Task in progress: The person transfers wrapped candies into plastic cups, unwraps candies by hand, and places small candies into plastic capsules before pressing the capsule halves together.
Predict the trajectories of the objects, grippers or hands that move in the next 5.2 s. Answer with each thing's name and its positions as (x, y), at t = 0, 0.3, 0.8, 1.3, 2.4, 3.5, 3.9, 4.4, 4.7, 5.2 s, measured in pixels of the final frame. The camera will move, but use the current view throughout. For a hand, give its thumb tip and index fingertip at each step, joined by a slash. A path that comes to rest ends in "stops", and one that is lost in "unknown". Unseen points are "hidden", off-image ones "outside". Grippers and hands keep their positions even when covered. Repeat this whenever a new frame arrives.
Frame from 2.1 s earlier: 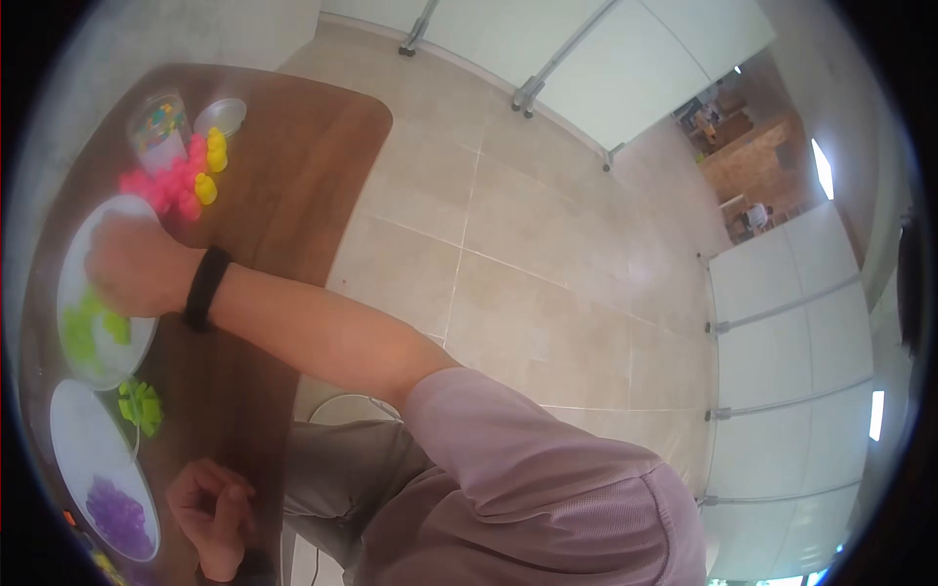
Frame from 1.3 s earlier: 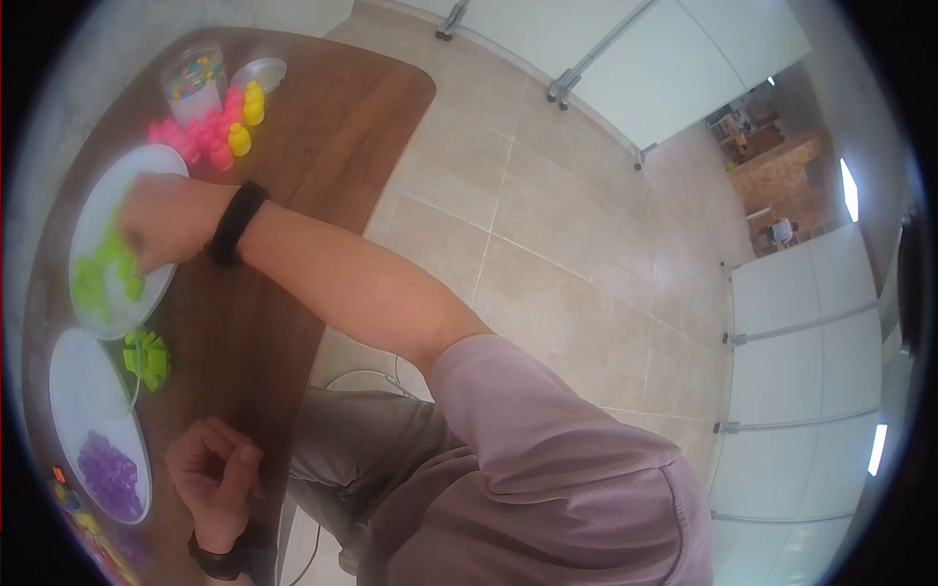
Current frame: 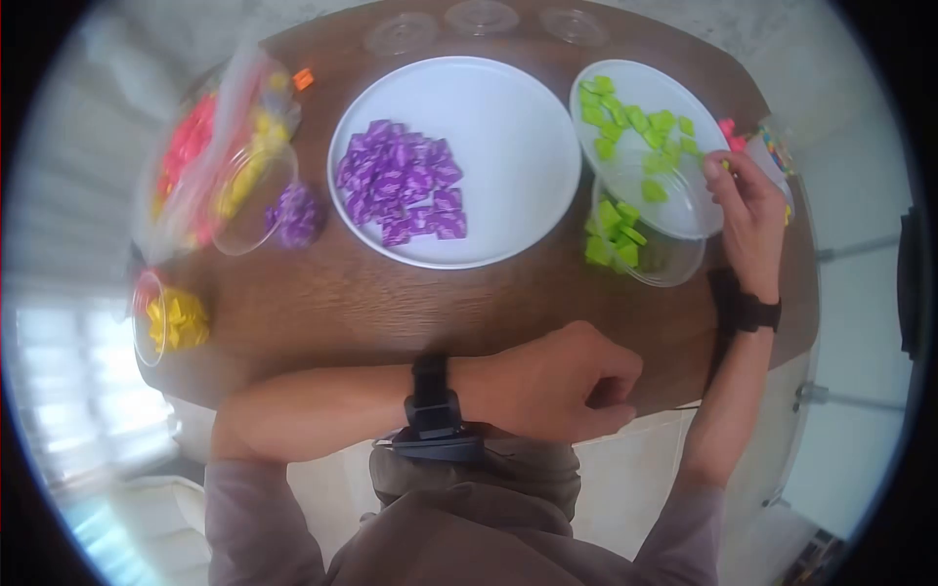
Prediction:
green wrapped candy: (725, 164) (726, 162) (722, 169) (735, 177) (755, 191) (756, 188) (756, 187) (768, 180) (759, 181) (765, 174)
right hand: (706, 167)/(706, 163) (711, 164)/(708, 162) (702, 166)/(705, 159) (705, 167)/(711, 154) (725, 160)/(720, 191) (759, 150)/(746, 208) (762, 148)/(747, 205) (750, 144)/(731, 211) (732, 146)/(730, 217) (736, 158)/(738, 206)

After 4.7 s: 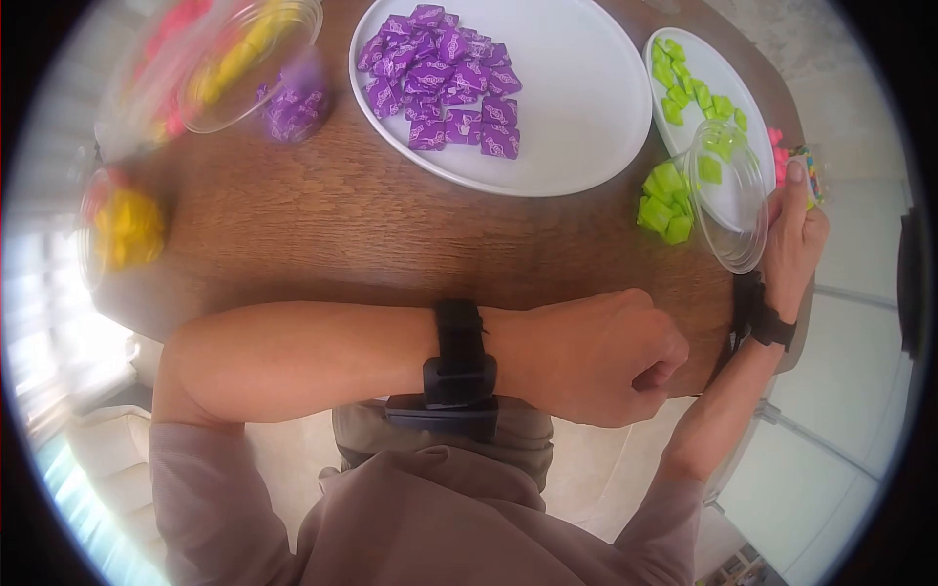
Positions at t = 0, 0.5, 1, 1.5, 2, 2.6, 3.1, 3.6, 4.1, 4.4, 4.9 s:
green wrapped candy: (811, 201) (816, 196) (825, 209) (824, 205) (811, 199) (813, 200) (819, 196) (799, 182) (776, 170) (782, 177) (804, 184)
right hand: (795, 158)/(772, 223) (792, 171)/(782, 215) (803, 171)/(784, 220) (801, 167)/(767, 184) (787, 172)/(762, 198) (788, 170)/(762, 204) (800, 164)/(786, 143) (788, 171)/(774, 145) (769, 171)/(770, 144) (769, 177)/(774, 151) (790, 168)/(769, 157)

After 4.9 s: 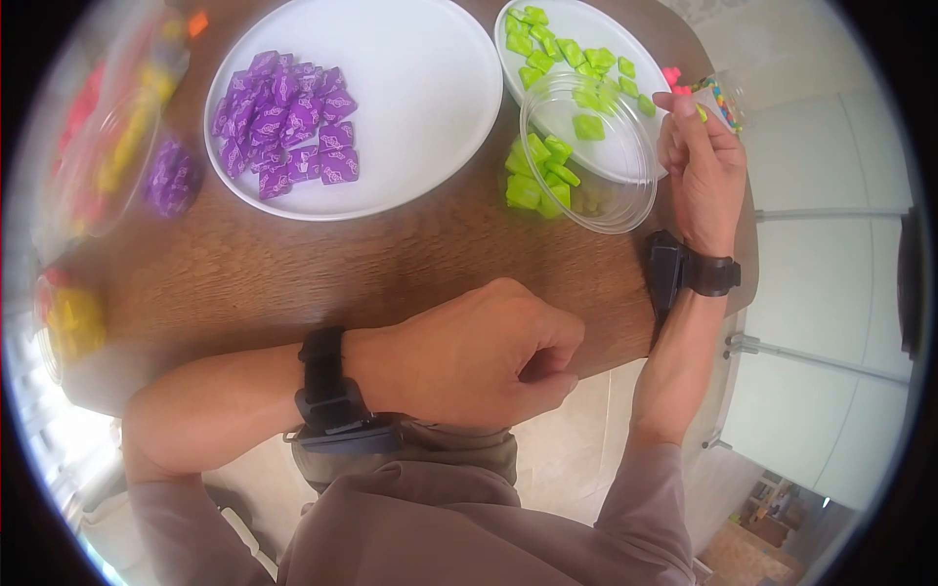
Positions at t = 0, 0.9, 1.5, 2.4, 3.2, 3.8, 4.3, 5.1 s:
green wrapped candy: (701, 113) (669, 125) (678, 126) (681, 115) (699, 128) (703, 115) (678, 117) (683, 93)
right hand: (679, 100)/(654, 96) (674, 107)/(645, 103) (644, 119)/(637, 120) (649, 101)/(639, 95) (673, 123)/(664, 124) (679, 100)/(652, 108) (692, 101)/(638, 128) (690, 98)/(656, 76)

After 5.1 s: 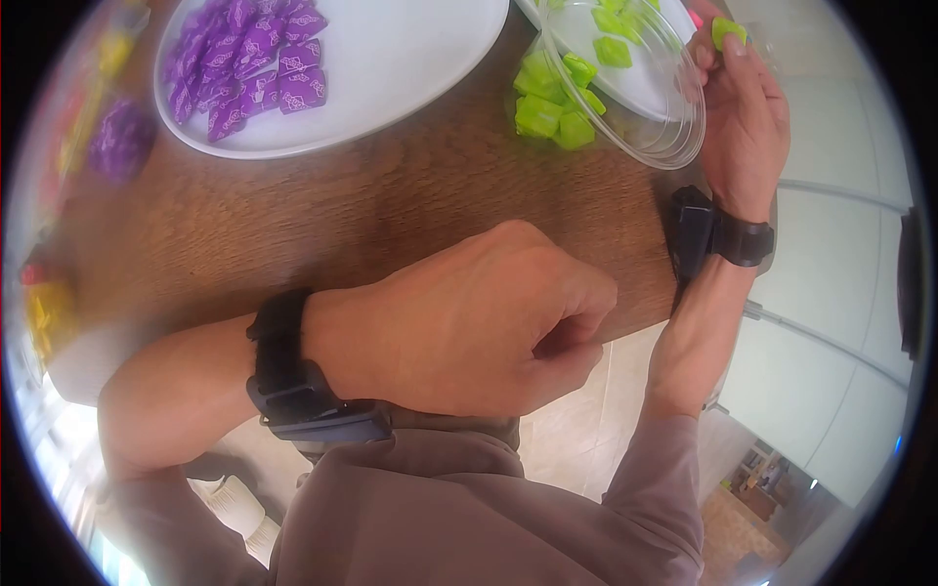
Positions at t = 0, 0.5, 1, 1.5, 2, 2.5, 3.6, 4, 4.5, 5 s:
green wrapped candy: (728, 32) (714, 43) (710, 50) (716, 48) (716, 72) (726, 87) (738, 93) (737, 65) (752, 83) (751, 87)
right hand: (738, 39)/(696, 11) (728, 44)/(706, 57) (725, 57)/(691, 73) (724, 43)/(684, 29) (733, 48)/(696, 45) (737, 62)/(704, 49) (746, 56)/(723, 60) (750, 42)/(714, 33) (745, 54)/(732, 57) (760, 53)/(741, 54)

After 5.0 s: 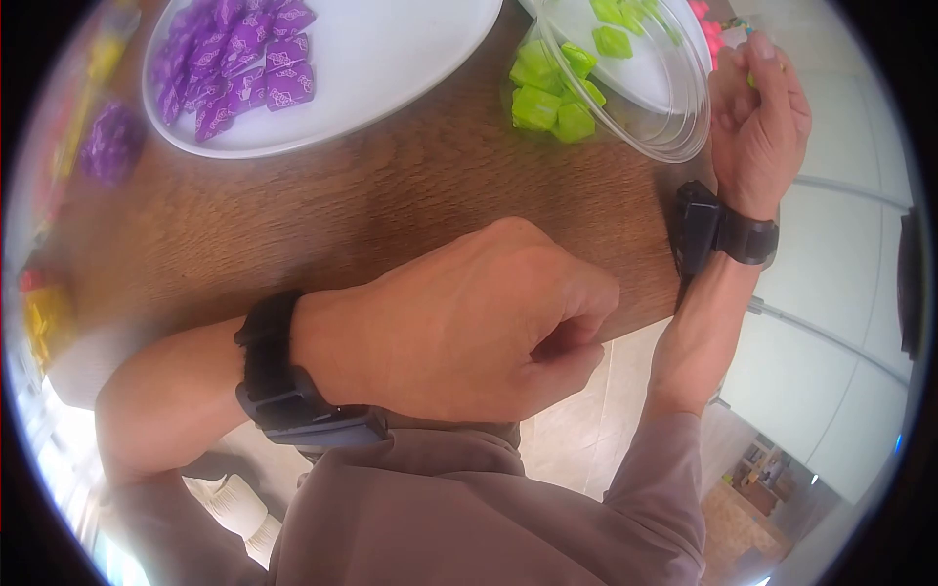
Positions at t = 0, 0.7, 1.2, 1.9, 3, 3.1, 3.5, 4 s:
green wrapped candy: (753, 79) (732, 59) (726, 69) (723, 60) (725, 57) (724, 58) (721, 56) (716, 58)
right hand: (762, 45)/(743, 46) (755, 32)/(713, 38) (749, 38)/(710, 55) (750, 29)/(702, 41) (749, 32)/(708, 40) (749, 32)/(706, 40) (741, 26)/(701, 42) (732, 24)/(695, 42)

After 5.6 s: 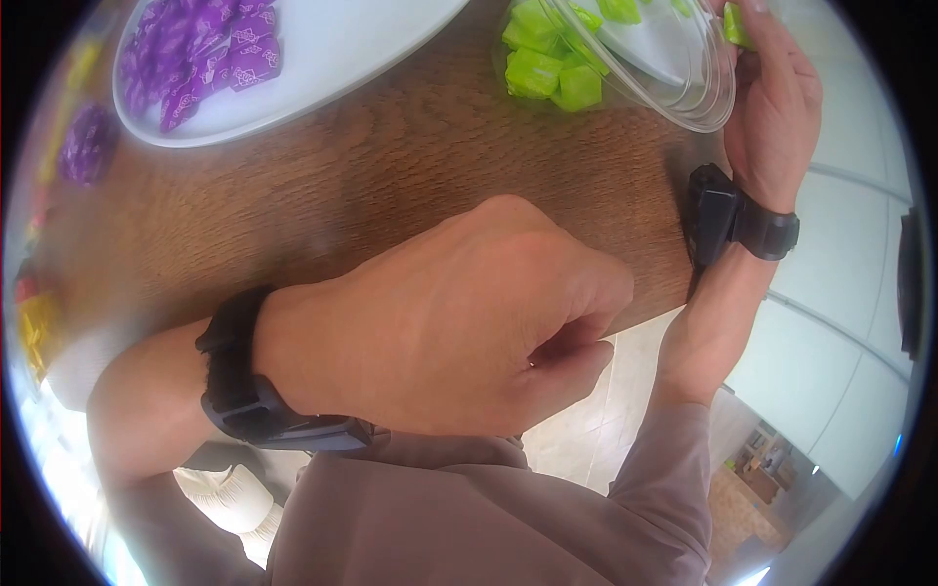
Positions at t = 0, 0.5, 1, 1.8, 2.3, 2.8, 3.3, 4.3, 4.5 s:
right hand: outside/(718, 6) outside/(715, 6) outside/(712, 6) outside/(720, 15) (753, 17)/(718, 5) stops

